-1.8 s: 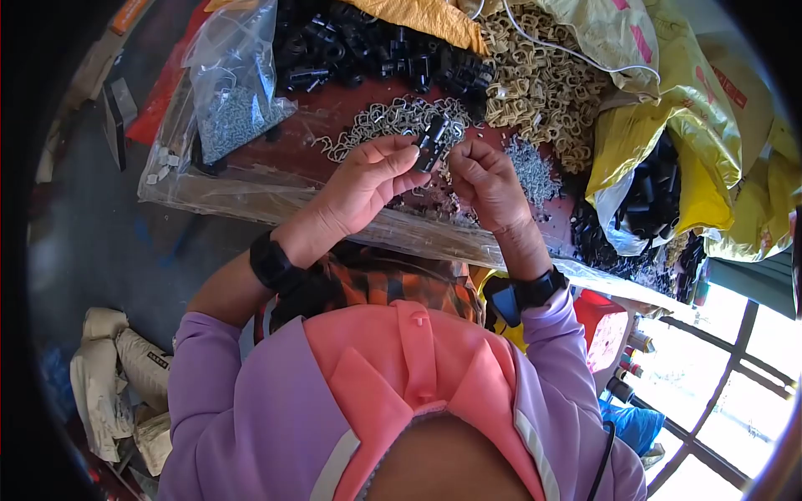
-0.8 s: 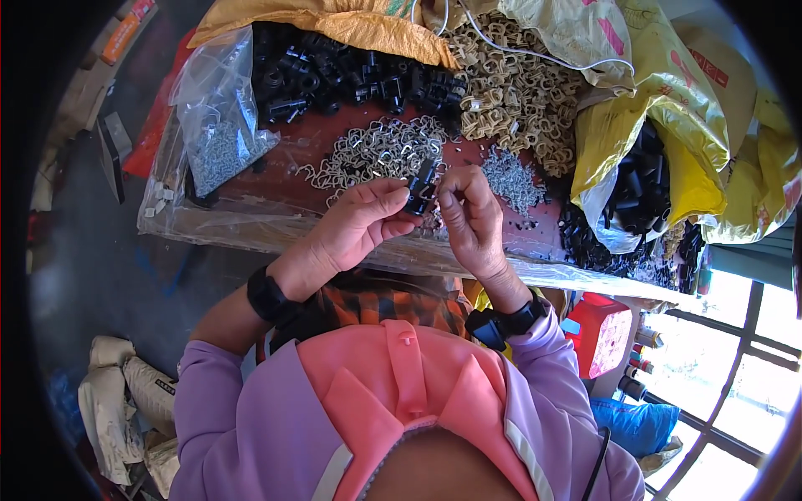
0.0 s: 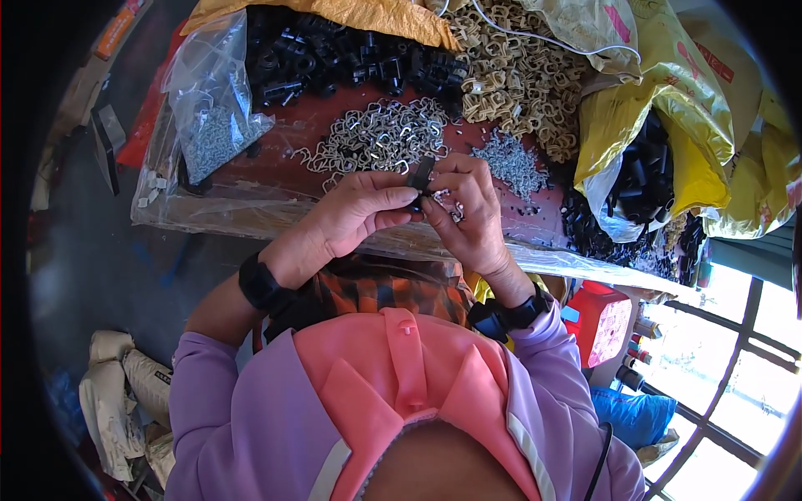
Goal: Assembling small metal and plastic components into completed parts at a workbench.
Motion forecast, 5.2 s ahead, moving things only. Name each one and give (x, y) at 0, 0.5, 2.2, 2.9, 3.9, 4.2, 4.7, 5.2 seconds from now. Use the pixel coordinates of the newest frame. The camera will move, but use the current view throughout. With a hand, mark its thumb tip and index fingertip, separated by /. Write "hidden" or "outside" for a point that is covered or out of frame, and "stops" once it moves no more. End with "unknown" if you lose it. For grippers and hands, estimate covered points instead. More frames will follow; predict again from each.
black plastic core: (420, 182) (406, 175) (420, 175) (405, 184) (424, 187) (445, 200) (451, 199) (455, 213)
beige plastic clip: hidden hidden (422, 187) (404, 191) (423, 195) (444, 208) hidden hidden
left hand: (407, 188)/(419, 186) (394, 181)/(402, 179) (404, 183)/(413, 178) (396, 181)/(406, 189) (412, 185)/(423, 190) (433, 195)/(443, 200) (441, 197)/(451, 199) (445, 195)/(454, 204)
right hand: (435, 198)/(439, 186) (472, 124)/(476, 113) (439, 178)/(436, 173) (556, 206)/(559, 201) (542, 196)/(538, 188) (485, 200)/(482, 184) (465, 209)/(469, 189) (458, 226)/(473, 203)

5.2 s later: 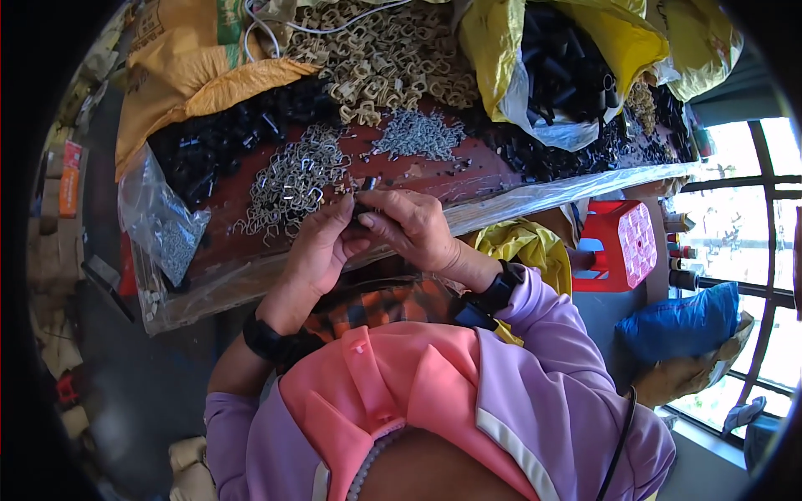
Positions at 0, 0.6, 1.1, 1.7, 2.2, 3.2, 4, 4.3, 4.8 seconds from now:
black plastic core: (358, 210) (389, 200) (397, 201) (407, 204) (399, 203) (384, 206) (383, 229) hidden hidden
beige plastic clip: hidden hidden hidden (402, 210) (396, 211) (377, 211) hidden hidden hidden
black cylindrical handle: hidden hidden hidden hidden hidden (481, 170) (398, 230) (393, 231) (411, 230)
left hand: (343, 200)/(360, 202) (363, 195)/(379, 203) (381, 201)/(400, 208) (395, 204)/(413, 205) (385, 208)/(399, 209) (368, 203)/(380, 194) (387, 219)/(394, 213) (382, 212)/(389, 203) (408, 238)/(410, 209)
right hand: (365, 220)/(365, 194) (377, 230)/(390, 193) (385, 237)/(399, 198) (394, 237)/(405, 200) (535, 120)/(538, 108) (506, 143)/(467, 148) (391, 201)/(392, 196) (396, 244)/(374, 199) (414, 266)/(386, 196)

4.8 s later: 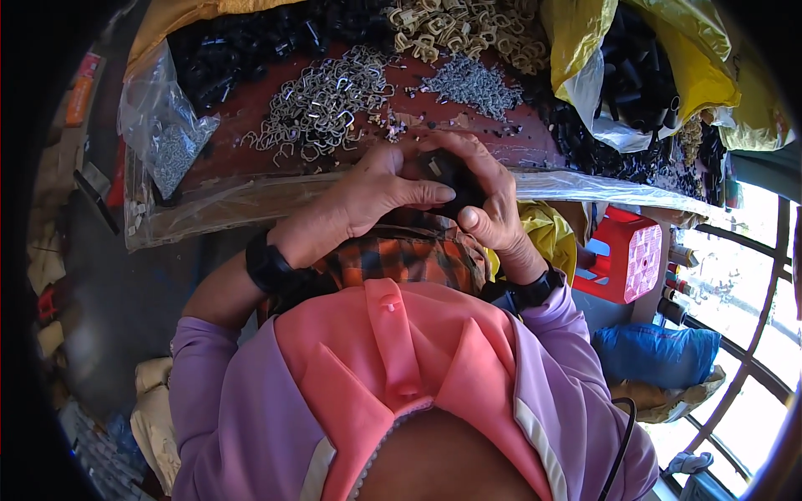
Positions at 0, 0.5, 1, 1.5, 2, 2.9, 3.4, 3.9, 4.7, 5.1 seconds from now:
black cylindrical handle: (456, 183) (455, 182) (512, 214) hidden hidden hidden hidden hidden hidden hidden
black plastic core: hidden hidden hidden hidden (335, 53) (391, 112) (395, 116) (379, 102) (385, 117) (403, 130)
left hand: (450, 191)/(455, 160) (450, 189)/(455, 157) (459, 188)/(457, 160) (378, 53)/(387, 33) (349, 59)/(353, 43) (404, 127)/(417, 114) (419, 126)/(419, 122) (410, 107)/(406, 121) (411, 116)/(411, 132) (393, 117)/(414, 121)
right hand: (457, 226)/(438, 139) (453, 201)/(448, 155) (509, 216)/(504, 198) (540, 225)/(544, 217) (456, 120)/(452, 107) (433, 116)/(428, 107) (427, 127)/(426, 112) (445, 121)/(445, 111) (423, 138)/(423, 128) (424, 142)/(421, 130)

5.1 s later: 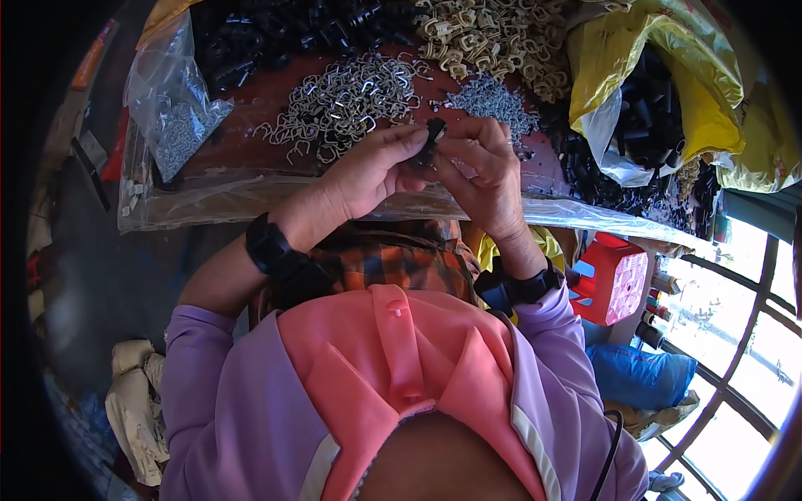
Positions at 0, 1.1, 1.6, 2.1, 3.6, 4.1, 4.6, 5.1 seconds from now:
black plastic core: (427, 144) (432, 159) (419, 150) (416, 148) (376, 130) (384, 120) (394, 121) (392, 126)
left hand: (420, 129)/(438, 136) (421, 158)/(433, 159) (403, 147)/(419, 148) (401, 148)/(417, 148) (359, 131)/(372, 131) (364, 128)/(379, 124) (375, 129)/(391, 123) (373, 134)/(385, 130)
right hand: (447, 159)/(447, 147) (438, 175)/(439, 167) (543, 139)/(546, 129) (550, 133)/(553, 128) (426, 116)/(429, 105) (416, 117)/(414, 109) (417, 134)/(416, 136) (430, 134)/(431, 132)

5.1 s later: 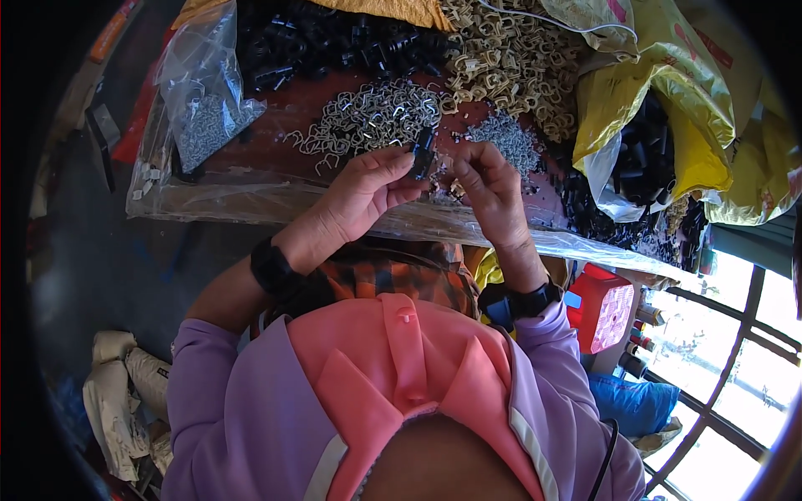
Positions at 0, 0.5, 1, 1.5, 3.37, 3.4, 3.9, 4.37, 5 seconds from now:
black plastic core: (422, 153) (427, 171) (419, 166) (394, 147) (434, 300) (432, 299) (384, 219) (389, 189) (469, 228)
beige plastic clip: hidden hidden hidden hidden (428, 303) (427, 302) (381, 226) (385, 196) (465, 233)
left hand: (404, 158)/(416, 156) (414, 169)/(429, 173) (410, 168)/(421, 170) (386, 153)/(393, 153) (427, 288)/(428, 293) (424, 289)/(426, 292) (373, 222)/(385, 223) (377, 187)/(387, 191) (463, 233)/(467, 226)
right hand: (456, 164)/(456, 162) (445, 182)/(445, 174) (454, 162)/(458, 148) (452, 122)/(451, 112) (436, 314)/(437, 284) (439, 313)/(441, 282) (537, 231)/(544, 218) (556, 183)/(562, 176) (478, 252)/(477, 248)

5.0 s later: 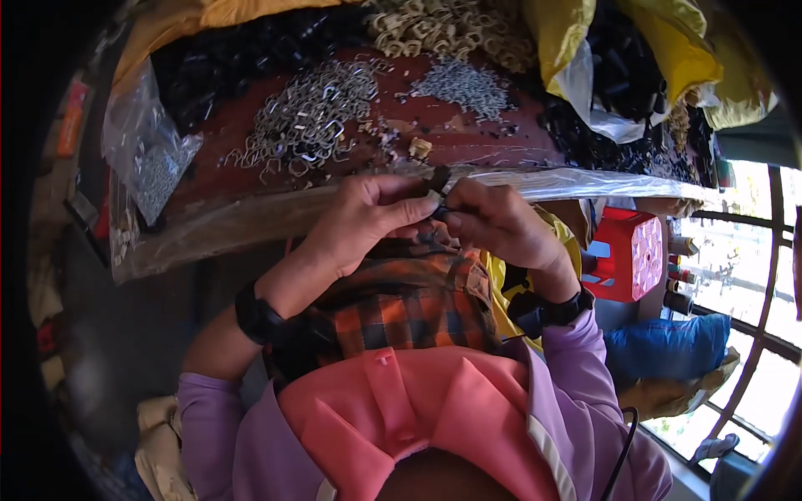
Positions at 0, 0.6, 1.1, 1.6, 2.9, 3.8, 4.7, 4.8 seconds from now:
black plastic core: (436, 192) (462, 173) (466, 153) (404, 156) (396, 182) (413, 197) (388, 161) (412, 181)
beige plastic clip: (434, 199) (452, 179) (427, 171) (401, 165) (404, 179) (415, 193) (372, 167) (400, 185)
black cylindrical handle: hidden hidden hidden hidden (446, 194) (437, 213) (516, 216) (501, 217)
left hand: (428, 198)/(435, 190) (455, 180)/(462, 179) (455, 154)/(466, 167) (384, 150)/(405, 174) (408, 181)/(414, 173) (427, 203)/(428, 190) (386, 165)/(388, 157) (401, 174)/(399, 167)
right hand: (456, 216)/(455, 213) (467, 195)/(472, 172) (472, 168)/(478, 142) (574, 89)/(583, 79) (456, 163)/(433, 160) (447, 236)/(424, 164) (519, 192)/(502, 180) (511, 189)/(493, 178)

